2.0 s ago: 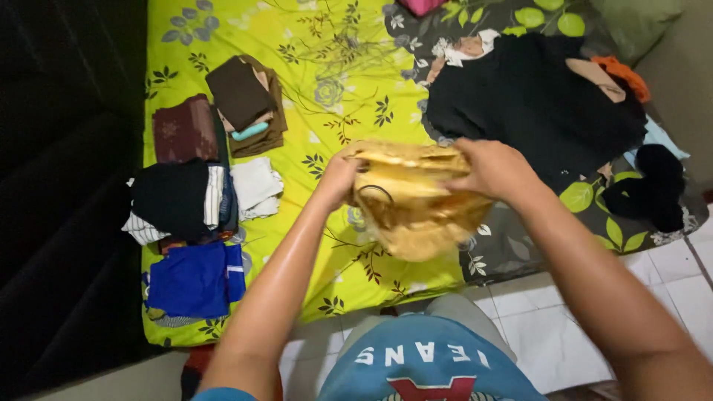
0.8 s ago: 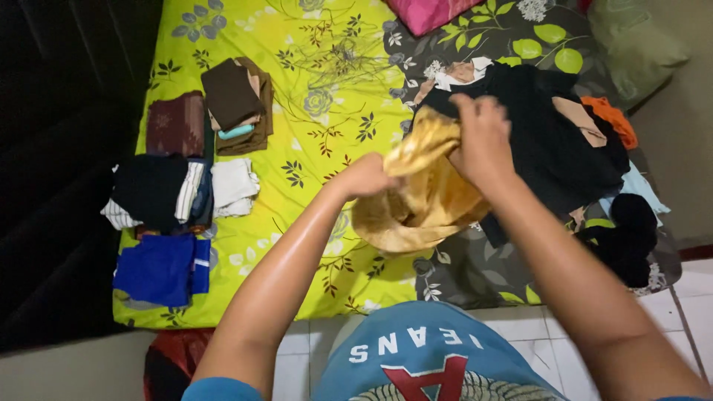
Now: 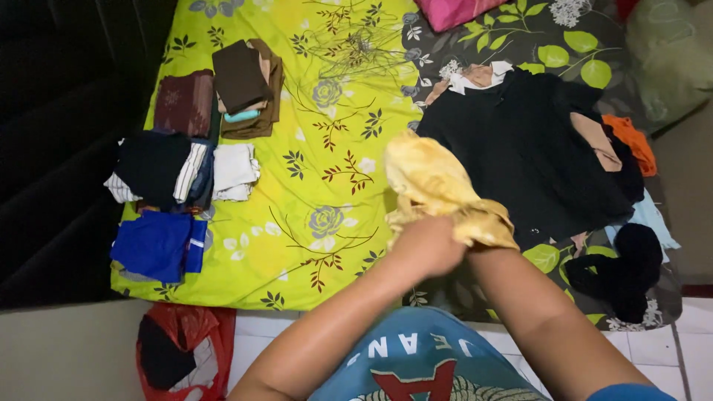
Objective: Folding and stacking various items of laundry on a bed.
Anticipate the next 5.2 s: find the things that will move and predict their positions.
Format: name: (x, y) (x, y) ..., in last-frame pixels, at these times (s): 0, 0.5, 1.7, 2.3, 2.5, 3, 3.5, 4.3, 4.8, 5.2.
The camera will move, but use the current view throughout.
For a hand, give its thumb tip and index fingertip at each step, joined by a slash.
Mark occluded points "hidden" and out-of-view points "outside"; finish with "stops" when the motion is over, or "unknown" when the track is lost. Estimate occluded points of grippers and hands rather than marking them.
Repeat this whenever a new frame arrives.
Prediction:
yellow tie-dye T-shirt: (440, 195) (396, 217) (232, 165) (269, 176) (269, 201) (357, 237) (382, 211) (347, 193) (362, 166) (369, 157)
left hand: (456, 239)/(449, 231) (394, 168)/(406, 162) (293, 222)/(273, 193) (206, 74)/(230, 87) (243, 96)/(233, 90) (334, 185)/(351, 186) (395, 151)/(414, 154) (347, 130)/(357, 120) (370, 181)/(363, 130) (320, 124)/(334, 115)
right hand: (411, 202)/(409, 199) (393, 216)/(387, 202) (208, 148)/(196, 136) (321, 188)/(340, 188) (316, 174)/(320, 179) (377, 218)/(385, 200) (362, 186)/(357, 176) (421, 171)/(420, 157) (352, 95)/(351, 100) unknown

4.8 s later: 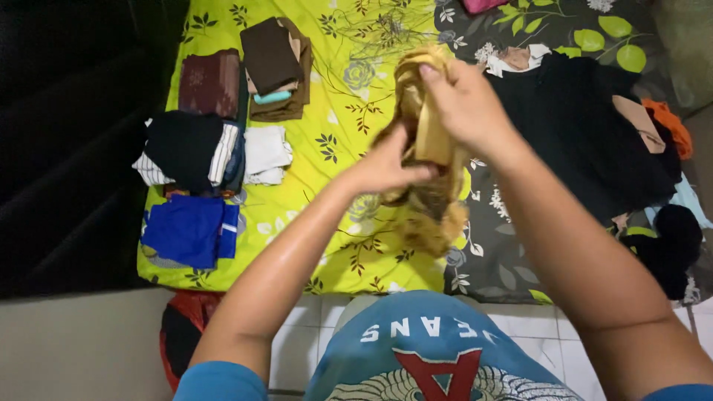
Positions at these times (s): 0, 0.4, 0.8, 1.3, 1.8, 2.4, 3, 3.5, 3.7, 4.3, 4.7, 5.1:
yellow tie-dye T-shirt: (426, 150) (435, 141) (369, 157) (353, 171) (341, 168) (332, 184) (320, 168) (318, 118) (325, 95) (331, 100) (344, 134) (324, 145)
left hand: (433, 167)/(420, 113) (381, 105)/(395, 95) (386, 96)/(403, 93) (351, 126)/(376, 122) (329, 112)/(339, 108) (371, 152)/(381, 141) (289, 88)/(294, 80) (230, 11)/outside (201, 11)/outside outside (198, 50)/(198, 37) (170, 107)/(150, 90)

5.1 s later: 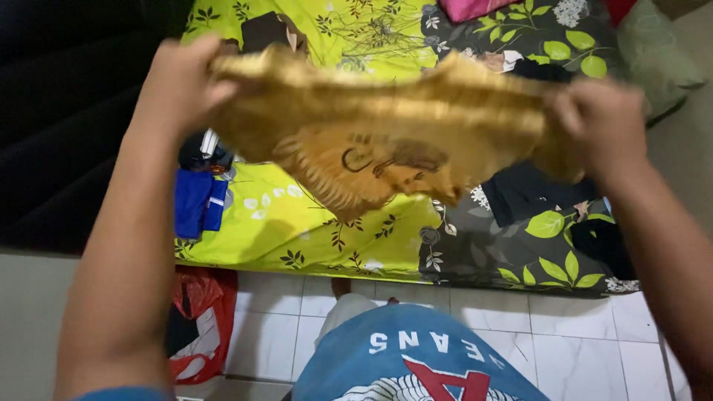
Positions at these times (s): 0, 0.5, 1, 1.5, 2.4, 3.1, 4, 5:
yellow tie-dye T-shirt: (384, 134) (352, 287) (356, 215) (377, 182) (359, 194) (375, 175) (373, 176) (363, 168)
left hand: (231, 83)/(214, 63) (146, 272)/(148, 272) (275, 153)/(265, 149) (323, 214)/(307, 218) (398, 256)/(390, 260) (436, 258)/(425, 255) (438, 259)/(429, 256) (379, 250)/(378, 258)
right hand: (562, 103)/(574, 112) (560, 317)/(574, 309) (443, 143)/(462, 146) (434, 204)/(444, 204) (447, 136)/(450, 135) (460, 119)/(462, 128) (458, 137)/(459, 141) (384, 108)/(383, 111)

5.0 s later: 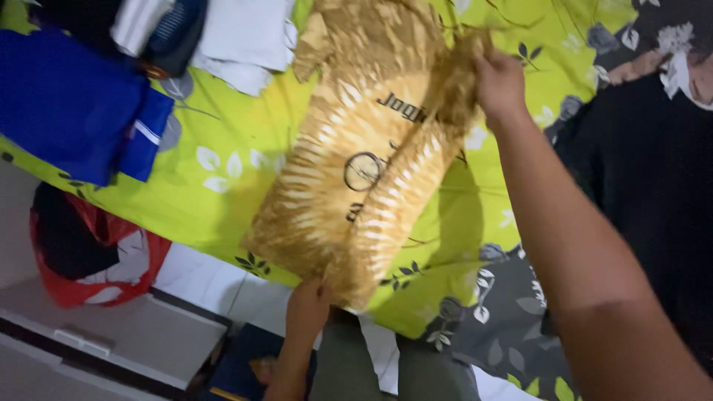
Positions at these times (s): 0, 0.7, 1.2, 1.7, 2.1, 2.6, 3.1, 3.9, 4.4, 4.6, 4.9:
yellow tie-dye T-shirt: (373, 150) (354, 138) (341, 136) (351, 136) (386, 150) (386, 169) (381, 162) (417, 101) (422, 88) (379, 148) (333, 260)
left hand: (327, 284)/(322, 290) (264, 223)/(233, 214) (255, 235)/(252, 234) (269, 249)/(265, 245) (322, 282)/(333, 254) (312, 259)/(294, 248) (308, 267)/(314, 258) (360, 146)/(358, 156) (380, 197)/(387, 200) (390, 207)/(418, 212) (308, 215)/(367, 207)
right hand: (476, 52)/(470, 55) (325, 87)/(315, 65) outside outside (507, 116)/(529, 105) (406, 226)/(415, 233) (357, 273)/(346, 268) (371, 186)/(384, 136) (390, 145)/(395, 124) (403, 151)/(398, 138) (445, 291)/(428, 267)

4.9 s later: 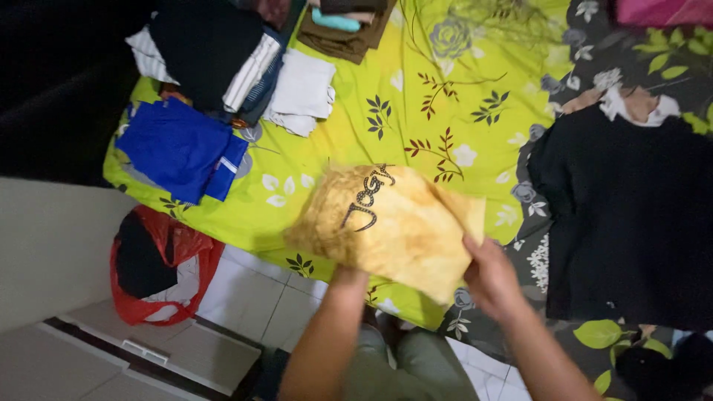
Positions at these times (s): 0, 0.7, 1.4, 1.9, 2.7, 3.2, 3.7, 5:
yellow tie-dye T-shirt: (390, 226) (408, 302) (329, 228) (273, 146) (176, 26) stops
left hand: (372, 196)/(410, 186) (351, 292)/(361, 275) (276, 212)/(283, 204) (202, 117)/(209, 103) (160, 47)/(135, 17) (223, 52)/(202, 22) (346, 226)/(356, 209) (387, 253)/(395, 255)
right hand: (469, 235)/(454, 229) (477, 325)/(461, 305) (378, 241)/(371, 233) (323, 154)/(322, 146) (346, 199)/(353, 194) unknown

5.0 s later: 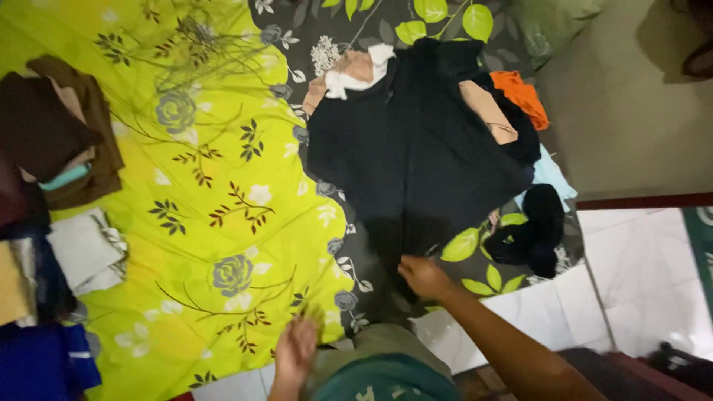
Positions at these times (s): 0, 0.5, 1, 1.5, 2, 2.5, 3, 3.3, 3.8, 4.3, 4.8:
black polo shirt with white collar: (418, 156) (418, 241) (428, 234) (389, 272) (388, 272) (367, 270) (354, 270) (358, 274) (353, 283) (336, 291) (313, 274)
left hand: (289, 322)/(303, 312) (347, 226)/(328, 224) (384, 267)/(380, 255) (307, 297)/(307, 290) (291, 299)/(267, 266) (227, 296)/(215, 279) (190, 299)/(198, 285) (226, 278)/(244, 270) (223, 305)/(225, 304) (193, 328)/(200, 321) (103, 360)/(119, 343)
right hand: (403, 265)/(409, 266) (441, 341)/(444, 337) (392, 213)/(410, 187) (362, 271)/(385, 265) (303, 316)/(339, 309) (329, 299)/(362, 297) (303, 273)/(323, 276) (296, 281)/(316, 287) (272, 207)/(282, 209) (157, 55)/(171, 35) (288, 265)/(276, 240)

